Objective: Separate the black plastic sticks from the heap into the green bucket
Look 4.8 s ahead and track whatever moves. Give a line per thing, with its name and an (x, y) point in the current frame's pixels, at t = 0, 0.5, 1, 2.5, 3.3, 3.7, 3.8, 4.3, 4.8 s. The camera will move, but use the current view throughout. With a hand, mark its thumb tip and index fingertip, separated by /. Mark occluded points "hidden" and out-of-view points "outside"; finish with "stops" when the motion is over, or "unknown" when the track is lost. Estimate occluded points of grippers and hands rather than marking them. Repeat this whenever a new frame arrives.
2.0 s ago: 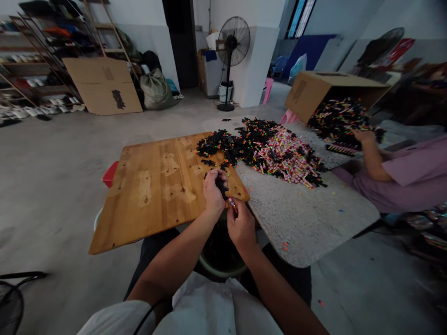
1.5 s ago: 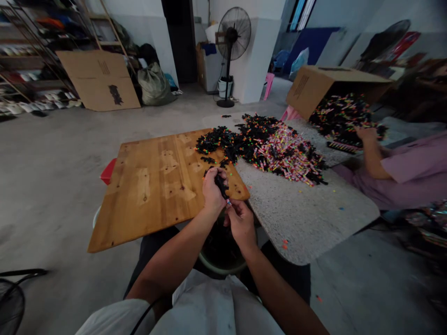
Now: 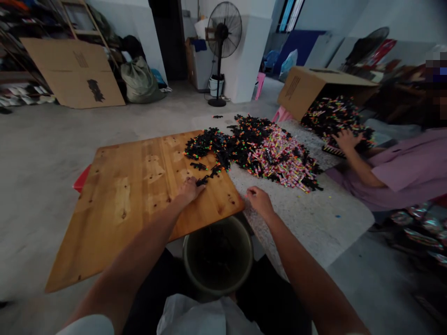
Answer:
bunch of black plastic sticks: (202, 181) (191, 190) (190, 197) (228, 223) (234, 238) (232, 240) (227, 245) hidden hidden
pink striped stick: hidden hidden hidden (246, 219) (249, 233) (239, 234) (235, 237) hidden hidden
left hand: (205, 186)/(198, 186) (198, 199)/(196, 192) (193, 194)/(197, 201) (243, 230)/(239, 224) (247, 248)/(239, 246) (242, 252)/(238, 251) (236, 258)/(232, 256) (242, 195)/(239, 195) (250, 196)/(246, 186)
right hand: (248, 192)/(245, 193) (228, 161)/(227, 161) unknown

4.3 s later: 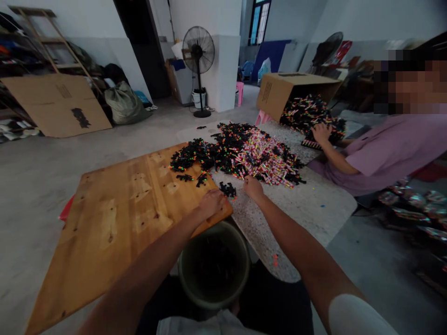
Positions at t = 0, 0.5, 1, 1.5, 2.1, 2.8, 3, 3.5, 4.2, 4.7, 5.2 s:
bunch of black plastic sticks: (228, 190) (236, 192) (241, 193) (234, 230) (232, 225) (234, 228) (232, 224) (234, 228) (226, 232) (223, 234) (223, 237)
pink striped stick: hidden hidden (266, 207) (251, 216) (245, 227) (244, 228) (242, 222) (243, 225) (236, 224) (234, 224) (235, 228)
left hand: (228, 201)/(226, 201) (239, 200)/(234, 191) (243, 199)/(245, 194) (247, 223)/(246, 219) (244, 233)/(245, 231) (241, 234)/(243, 237) (241, 230)/(241, 235) (243, 235)/(243, 238) (238, 234)/(237, 240) (236, 234)/(235, 238) (236, 238)/(235, 241)
right hand: (246, 183)/(244, 179) (246, 184)/(245, 181) (264, 209)/(264, 211) (253, 219)/(249, 217) (246, 228)/(244, 227) (244, 224)/(245, 229) (242, 217)/(243, 225) (245, 219)/(242, 223) (235, 217)/(233, 221) stops

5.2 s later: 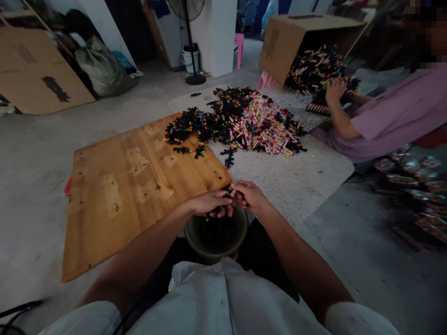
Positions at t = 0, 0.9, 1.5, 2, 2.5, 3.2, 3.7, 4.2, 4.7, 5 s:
bunch of black plastic sticks: (229, 157) (229, 157) (234, 157) (221, 165) (222, 182) (221, 193) (220, 207) hidden hidden hidden
pink striped stick: hidden hidden hidden hidden (239, 174) (237, 183) (238, 190) hidden hidden hidden
left hand: (234, 202)/(234, 205) (223, 203)/(224, 205) (241, 168)/(237, 163) (229, 168)/(227, 164) (229, 178)/(235, 172) (228, 187)/(235, 185) (234, 200)/(233, 205) (224, 180)/(225, 181) (232, 156)/(232, 150) (235, 160)/(233, 157)
right hand: (231, 186)/(230, 191) (227, 210)/(227, 215) (244, 139)/(245, 139) (245, 157)/(246, 153) (243, 172)/(240, 170) (239, 183)/(239, 181) (238, 188)/(238, 187) (244, 180)/(241, 181) (248, 153)/(250, 149) (252, 160)/(253, 158)

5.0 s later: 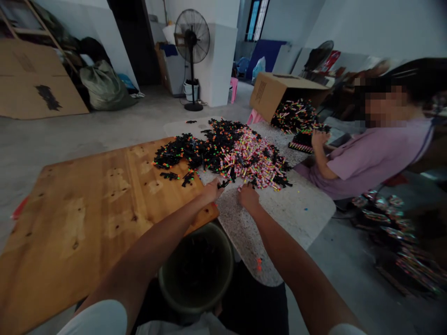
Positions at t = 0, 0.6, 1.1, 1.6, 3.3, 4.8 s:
bunch of black plastic sticks: (223, 184) (207, 195) (204, 200) (200, 204) hidden hidden
bunch of black plastic sticks: (188, 179) (188, 179) (188, 179) (188, 179) (191, 187) (184, 213)
left hand: (225, 190)/(222, 186) (210, 188)/(213, 189) (205, 192)/(210, 188) (207, 198)/(212, 200) (194, 195)/(192, 190) (187, 194)/(188, 190)
right hand: (242, 191)/(242, 188) (215, 224)/(216, 218) (216, 226)/(218, 218) (223, 222)/(222, 214) (239, 189)/(241, 188) (197, 237)/(199, 231)

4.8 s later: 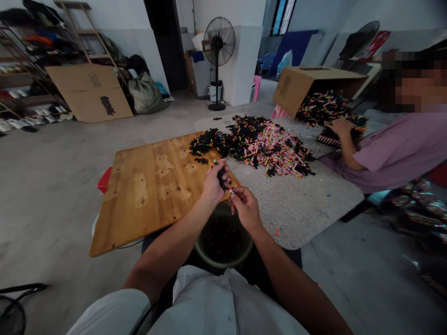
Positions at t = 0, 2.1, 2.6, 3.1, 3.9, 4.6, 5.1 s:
bunch of black plastic sticks: (201, 160) (212, 174) (237, 177) (248, 182) (257, 184) (251, 198) hidden
pink striped stick: hidden hidden (253, 176) (265, 180) (277, 183) (265, 197) hidden
left hand: (224, 163)/(224, 162) (221, 181)/(219, 175) (245, 176)/(248, 178) (259, 185)/(264, 175) (271, 188)/(279, 184) (270, 203)/(266, 210) unknown

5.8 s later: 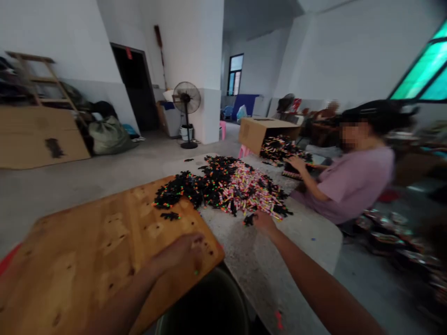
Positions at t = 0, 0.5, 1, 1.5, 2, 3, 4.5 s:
bunch of black plastic sticks: (170, 216) (173, 221) (139, 250) (165, 265) (154, 281) (156, 296) hidden
pink striped stick: hidden hidden hidden (192, 283) (189, 295) (195, 296) hidden
left hand: (200, 248)/(204, 247) (174, 224)/(174, 221) (135, 233)/(142, 242) (154, 236)/(163, 247) (144, 244)/(155, 256) (130, 256)/(154, 265) (250, 228)/(245, 228)
right hand: (256, 218)/(252, 217) (241, 214)/(241, 214) (227, 212)/(230, 213) (198, 271)/(200, 271) (191, 306)/(191, 291) (195, 304)/(195, 290) (258, 224)/(259, 223)

